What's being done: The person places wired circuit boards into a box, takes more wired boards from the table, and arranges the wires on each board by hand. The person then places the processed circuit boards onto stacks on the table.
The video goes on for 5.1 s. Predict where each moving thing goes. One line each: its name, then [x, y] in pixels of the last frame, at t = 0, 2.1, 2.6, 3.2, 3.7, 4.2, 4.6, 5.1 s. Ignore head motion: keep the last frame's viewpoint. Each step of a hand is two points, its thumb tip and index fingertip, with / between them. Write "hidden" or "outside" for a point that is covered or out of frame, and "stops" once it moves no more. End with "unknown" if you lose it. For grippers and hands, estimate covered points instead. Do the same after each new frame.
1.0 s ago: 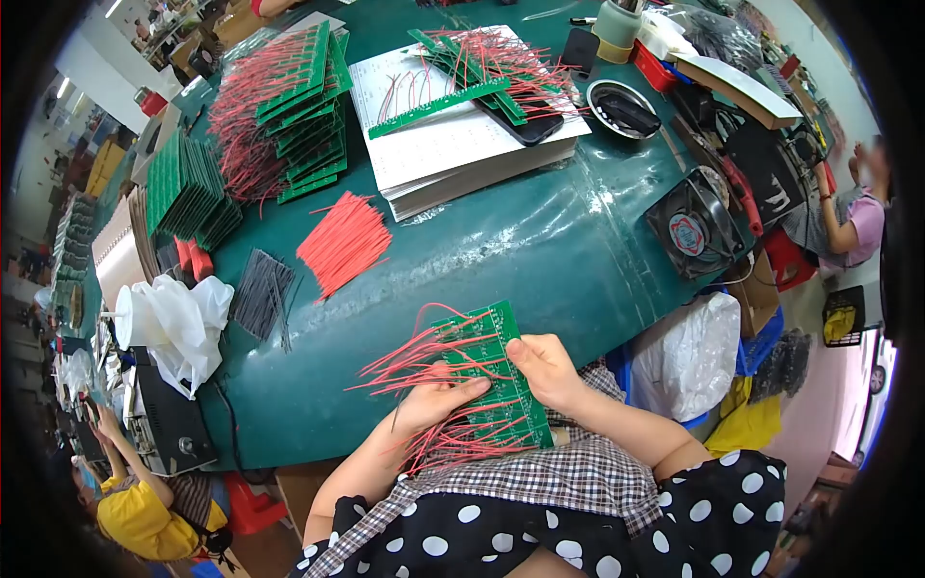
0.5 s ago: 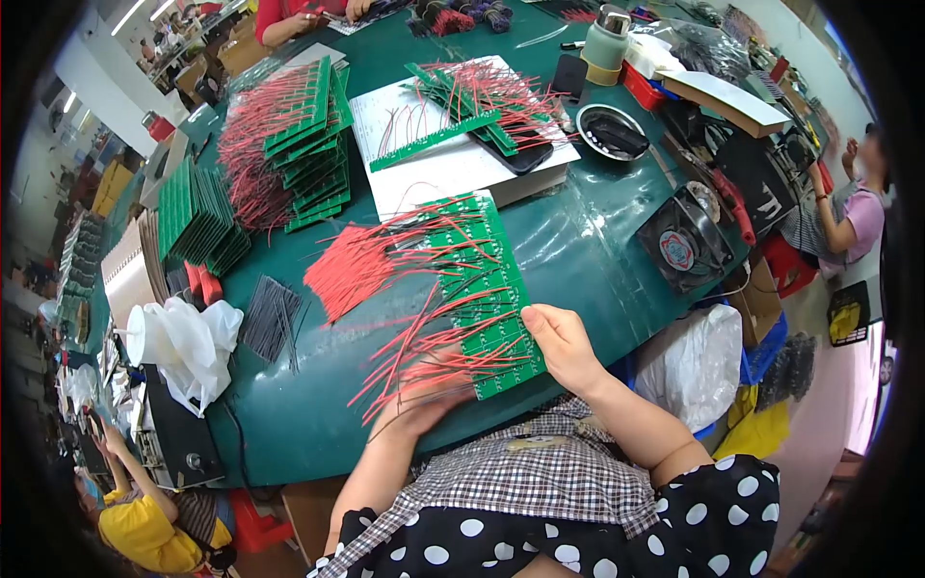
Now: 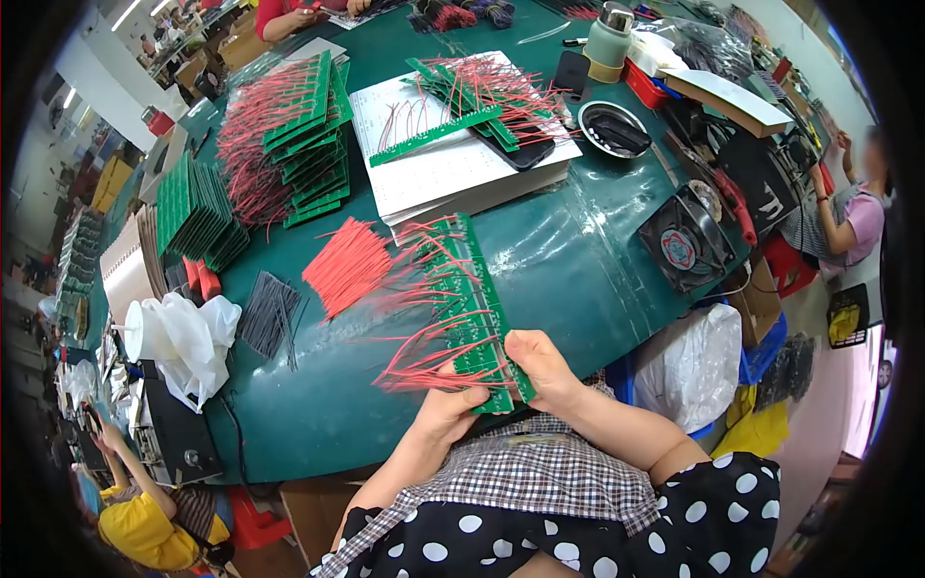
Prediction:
green circuit board panel with red wires: [465, 315] [497, 352] [488, 395] [485, 403] stops
left hand: [488, 388]/[487, 346] [457, 400]/[469, 366] [470, 370]/[467, 337] [465, 376]/[471, 354] [489, 379]/[487, 357] [479, 387]/[479, 367] [485, 405]/[494, 384] [499, 441]/[502, 406]
right hand: [510, 334]/[483, 350] [518, 318]/[517, 333] [485, 341]/[479, 341] [483, 340]/[464, 356] [480, 305]/[490, 339] [482, 310]/[486, 351] [500, 364]/[505, 378] [501, 384]/[492, 396]

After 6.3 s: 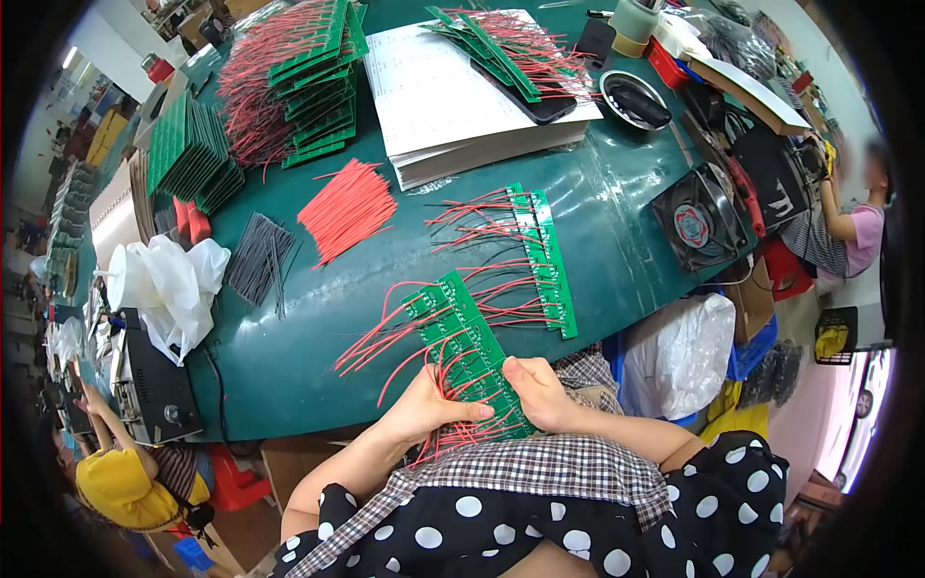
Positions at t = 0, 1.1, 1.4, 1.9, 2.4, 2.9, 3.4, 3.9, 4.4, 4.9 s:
green circuit board panel with red wires: [467, 354] [519, 352] [514, 354] [513, 367] [516, 344] [497, 319] [471, 323] [451, 279] [570, 240] hidden
left hand: [491, 413]/[491, 368] [520, 370]/[520, 356] [480, 354]/[496, 311] [498, 337]/[473, 335] [461, 347]/[476, 330] [523, 381]/[518, 339] [504, 376]/[499, 360] [480, 341]/[486, 312] [460, 261]/[449, 263] [425, 235]/[417, 237]
right hand: [508, 362]/[482, 387] [519, 259]/[509, 276] [508, 263]/[508, 288] [499, 272]/[494, 308] [524, 320]/[525, 341] [505, 313]/[510, 332] [522, 296]/[510, 316] [577, 237]/[582, 235] [564, 191]/[563, 176] [306, 49]/[340, 25]

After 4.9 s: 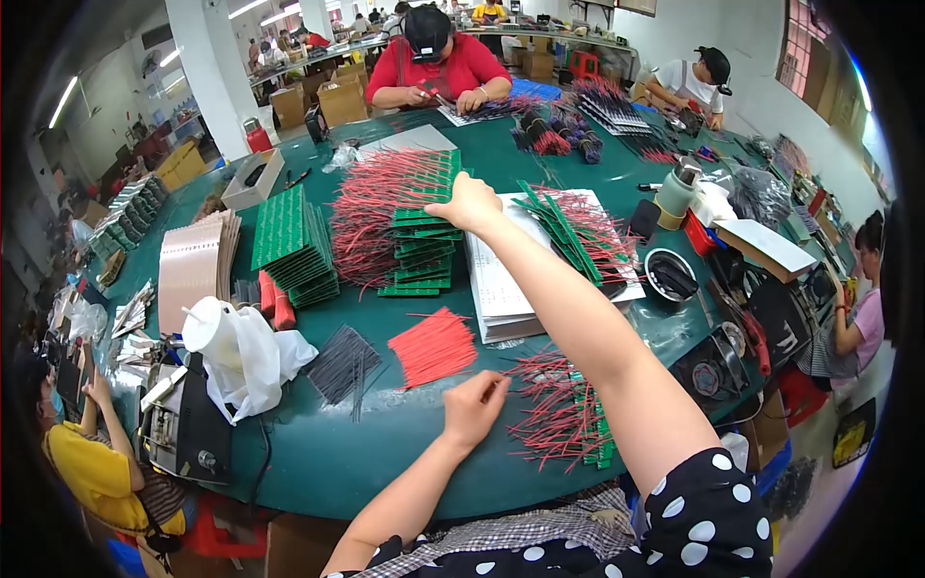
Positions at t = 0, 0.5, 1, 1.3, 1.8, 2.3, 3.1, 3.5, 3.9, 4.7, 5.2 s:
green circuit board panel with red wires: [431, 181] [429, 184] [428, 185] [427, 183] [419, 154] [514, 412] [562, 469] [471, 433] [519, 454] [539, 474] [553, 441]
left hand: [507, 382]/[500, 382] [509, 382]/[502, 383] [512, 383]/[506, 382] [516, 384]/[509, 384] [511, 382]/[505, 380] [463, 385]/[493, 375] [548, 481]/[547, 440] [458, 424]/[455, 407] [516, 451]/[513, 423] [543, 477]/[538, 433] [545, 473]/[548, 452]
right hand: [433, 206]/[461, 191] [441, 208]/[469, 204] [439, 207]/[463, 204] [436, 194]/[464, 203] [442, 148]/[442, 155] [553, 438]/[560, 437] [576, 416]/[569, 441] [645, 356]/[635, 378] [563, 399]/[546, 410] [560, 430]/[548, 444] [578, 393]/[561, 404]

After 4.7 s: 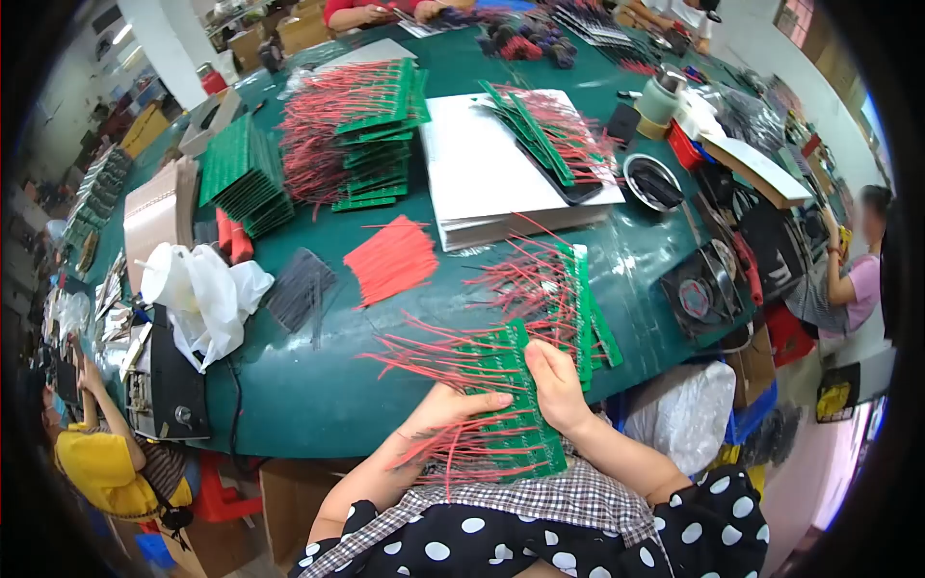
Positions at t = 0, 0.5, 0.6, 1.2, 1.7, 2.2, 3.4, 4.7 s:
green circuit board panel with red wires: [509, 400] [523, 363] [521, 366] [519, 388] [507, 402] [435, 358] [522, 396] [519, 407]
left hand: [511, 404]/[505, 352] [515, 399]/[519, 373] [515, 412]/[522, 376] [513, 419]/[518, 397] [506, 433]/[508, 402] [428, 365]/[434, 354] [491, 387]/[495, 351] [507, 390]/[509, 356]
right hand: [528, 348]/[516, 365] [549, 305]/[531, 318] [546, 306]/[533, 314] [532, 314]/[516, 329] [529, 390]/[520, 408] [607, 302]/[593, 322] [530, 318]/[506, 348] [535, 333]/[504, 360]

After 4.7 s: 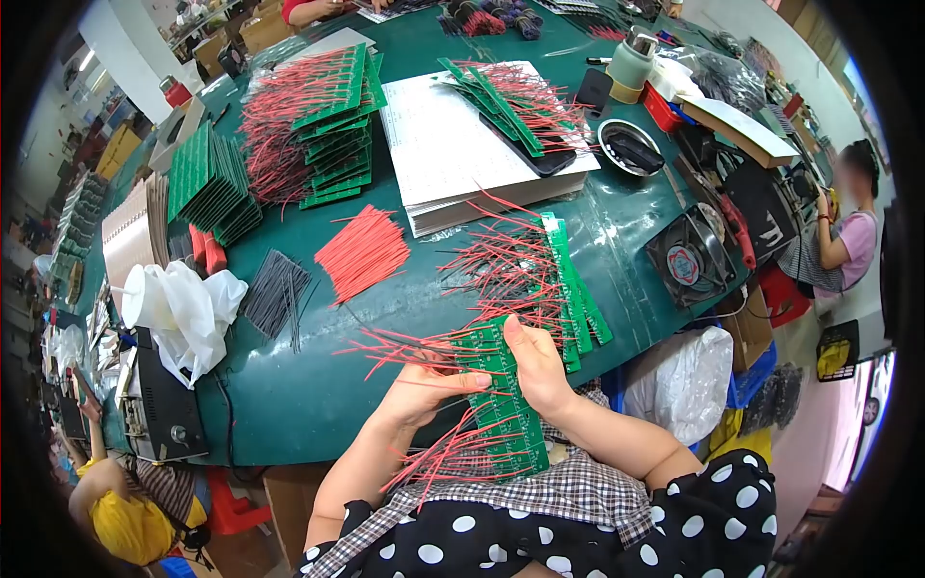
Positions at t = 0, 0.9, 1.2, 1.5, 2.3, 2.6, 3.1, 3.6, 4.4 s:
green circuit board panel with red wires: [502, 397] [471, 387] [380, 342] [500, 373] [508, 388] [511, 396] [507, 395] [493, 351] [431, 366]
left hand: [487, 381]/[486, 344] [489, 426]/[496, 399] [387, 356]/[398, 345] [499, 394]/[509, 385] [489, 361]/[487, 343] [496, 378]/[496, 360] [491, 368]/[492, 356] [515, 410]/[508, 373] [468, 405]/[474, 395]
right hand: [511, 318]/[481, 349] [511, 382]/[498, 401] [571, 280]/[578, 285] [486, 330]/[486, 340] [485, 324]/[498, 344] [480, 320]/[484, 350] [492, 321]/[475, 360] [505, 347]/[501, 371] [536, 343]/[535, 387]

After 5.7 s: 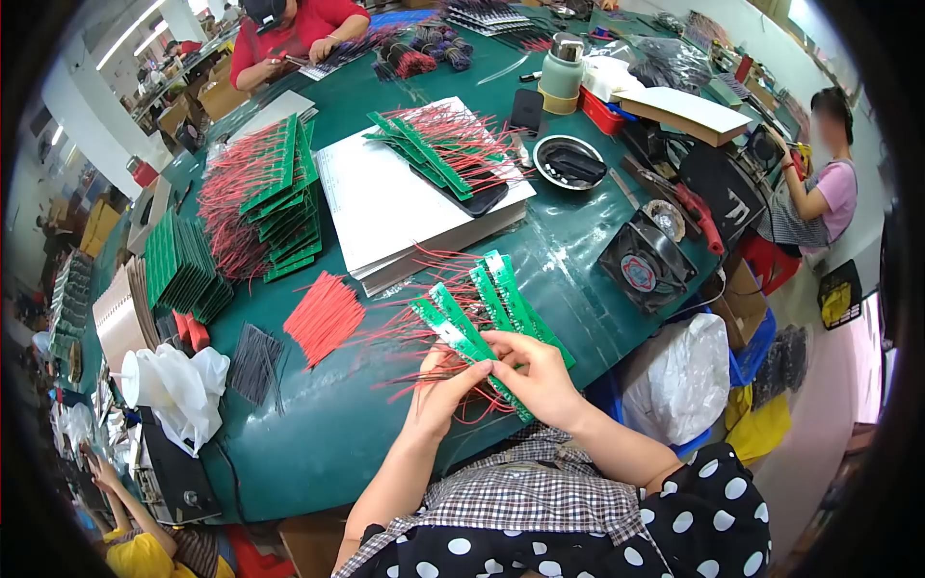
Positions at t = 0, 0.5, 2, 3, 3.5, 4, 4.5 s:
green circuit board panel with red wires: [460, 344] [492, 337] hidden hidden hidden hidden hidden
bunch of wired green circuit strips: [506, 306] [507, 324] [486, 345] [502, 307] [352, 129] [214, 203] [214, 203]
green circuit board panel with red wires: [272, 165] [272, 165] [272, 165] [272, 165] [272, 165] [272, 165] [235, 144]
left hand: [487, 364]/[479, 336] [498, 348]/[487, 325] [483, 342]/[470, 326] [386, 339]/[378, 319] [412, 349]/[414, 335] [413, 347]/[417, 335] [401, 337]/[406, 327]
right hand: [495, 366]/[490, 336] [527, 366]/[532, 338] [517, 330]/[529, 310] [621, 267]/[596, 217] [524, 73]/[506, 81] [335, 143]/[327, 137] [243, 130]/[247, 131]

